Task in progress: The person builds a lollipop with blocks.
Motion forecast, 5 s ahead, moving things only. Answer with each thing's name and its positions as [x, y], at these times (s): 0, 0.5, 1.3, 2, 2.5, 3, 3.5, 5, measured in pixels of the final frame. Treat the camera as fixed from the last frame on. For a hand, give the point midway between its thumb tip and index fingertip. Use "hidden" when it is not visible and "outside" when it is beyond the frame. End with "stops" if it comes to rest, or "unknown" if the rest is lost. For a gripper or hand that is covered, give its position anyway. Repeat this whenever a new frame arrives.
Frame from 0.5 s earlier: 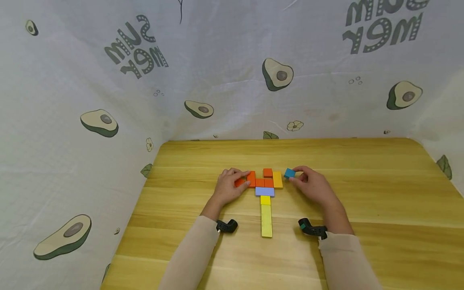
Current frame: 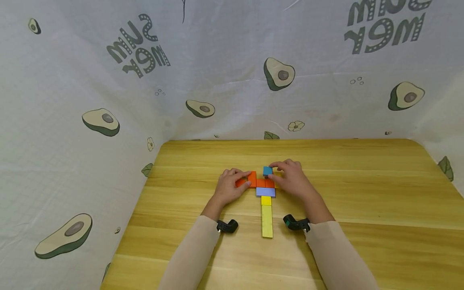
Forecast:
right hand: [278, 173] [271, 174] [271, 173] [279, 171] [284, 171] [291, 176] [288, 175] [284, 176]

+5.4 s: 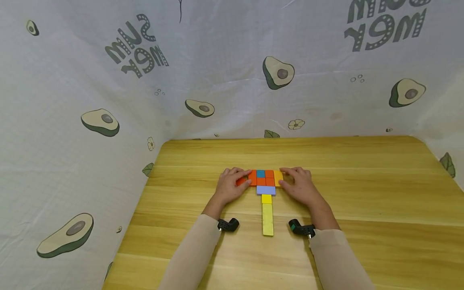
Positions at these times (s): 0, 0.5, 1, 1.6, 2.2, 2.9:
left hand: [260, 176] [260, 176] [257, 175] [244, 192] [239, 188] unknown

